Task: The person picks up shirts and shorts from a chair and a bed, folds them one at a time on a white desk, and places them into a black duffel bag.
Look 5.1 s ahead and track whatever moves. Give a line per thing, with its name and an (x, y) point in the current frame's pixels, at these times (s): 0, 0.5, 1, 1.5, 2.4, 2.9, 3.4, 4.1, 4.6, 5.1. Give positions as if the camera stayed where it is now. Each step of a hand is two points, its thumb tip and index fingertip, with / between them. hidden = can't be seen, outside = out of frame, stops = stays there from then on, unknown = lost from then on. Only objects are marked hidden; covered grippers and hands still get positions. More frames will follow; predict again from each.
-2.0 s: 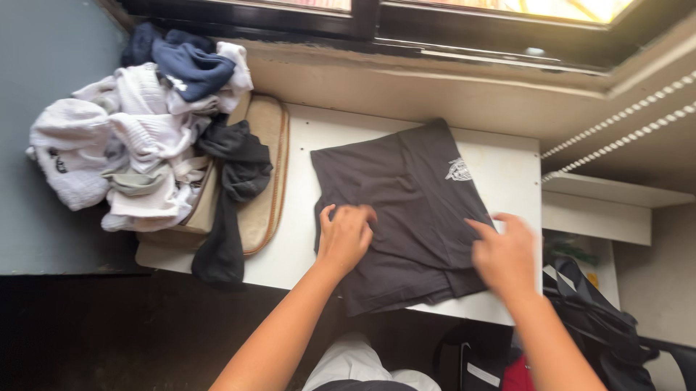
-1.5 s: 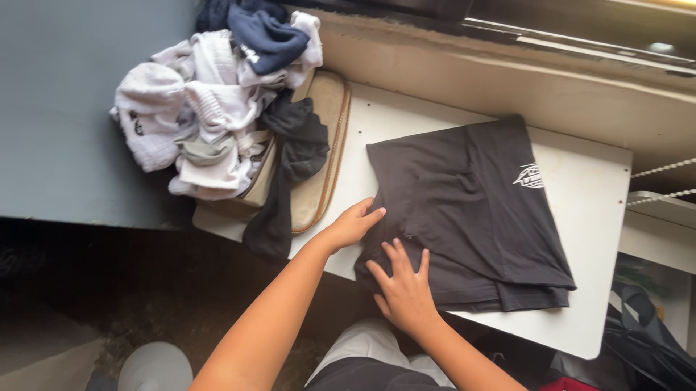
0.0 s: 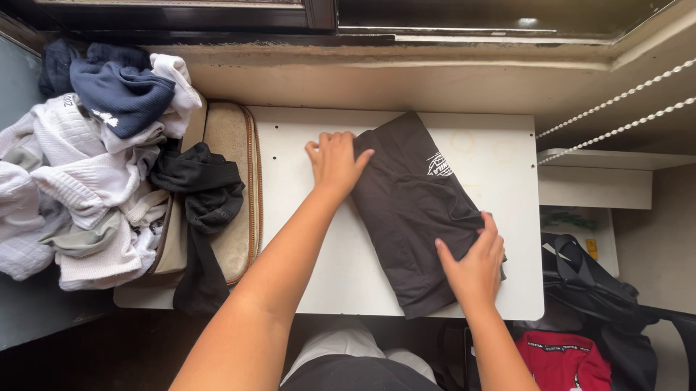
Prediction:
black T-shirt with white logo: (422, 212) (417, 210) (423, 211) (417, 214) (413, 221) (425, 231) (402, 224) (407, 236) (531, 353) (560, 344)
left hand: (370, 152)/(351, 140) (377, 142)/(360, 132) (369, 120)/(363, 123) (407, 215)/(413, 181) (384, 287)/(431, 265) (381, 233)/(373, 253) (360, 224)/(341, 214) (395, 229)/(368, 231) (537, 328)/(525, 308) (542, 330)/(520, 314)
right hand: (445, 244)/(486, 216) (451, 224)/(473, 212) (481, 200)/(491, 210) (476, 192)/(486, 196) (498, 275)/(440, 252) (482, 229)/(461, 230) (433, 201)/(435, 192) (414, 231)/(444, 226) (587, 358)/(574, 351) (617, 365)/(614, 353)

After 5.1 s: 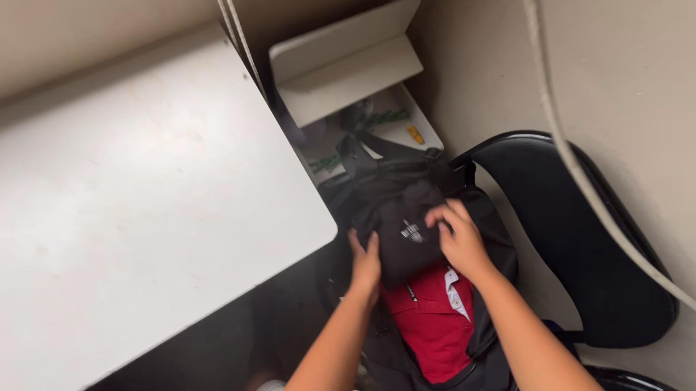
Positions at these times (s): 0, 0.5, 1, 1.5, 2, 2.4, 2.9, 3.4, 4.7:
black T-shirt with white logo: (405, 234) (388, 238) (379, 222) (392, 224) (392, 224) (392, 224) (392, 224) hidden hidden
left hand: (373, 235)/(355, 229) (357, 223)/(346, 223) (363, 233)/(356, 232) (496, 272)/(487, 237) outside/(600, 382) outside outside outside unknown
right hand: (442, 228)/(433, 219) (386, 242)/(399, 217) (362, 227)/(375, 199) (509, 292)/(528, 273) outside outside outside outside outside

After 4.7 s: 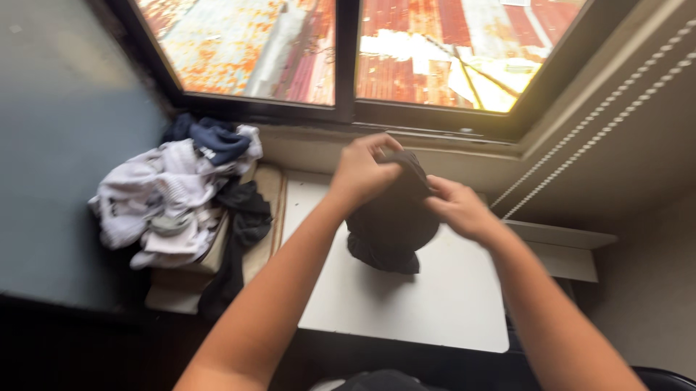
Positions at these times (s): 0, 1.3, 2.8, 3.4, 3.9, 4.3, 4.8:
dark ribbed shorts: (391, 215) (386, 228) (402, 213) (388, 214) (391, 247) (423, 248) (441, 213)
left hand: (402, 166)/(399, 153) (443, 182)/(445, 179) (297, 179)/(298, 183) (344, 173)/(348, 151) (352, 249)/(350, 230) (408, 183)/(427, 172) (400, 153)/(406, 149)
right hand: (423, 196)/(412, 187) (420, 195)/(414, 133) (519, 202)/(517, 211) (427, 179)/(428, 164) (438, 263)/(456, 237) (463, 242)/(476, 236) (506, 202)/(508, 195)

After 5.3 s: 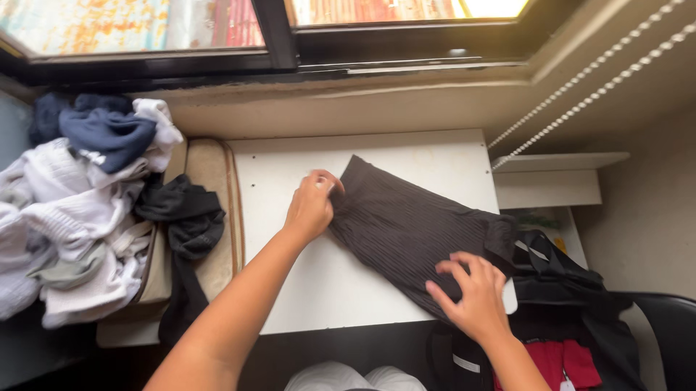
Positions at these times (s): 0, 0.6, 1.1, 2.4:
dark ribbed shorts: (419, 237) (372, 228) (386, 233) outside
left hand: (329, 205)/(335, 190) (313, 206)/(287, 189) (364, 205)/(343, 176) (561, 378)/outside
right hand: (431, 290)/(440, 273) (382, 201)/(365, 191) (409, 234)/(434, 232) outside

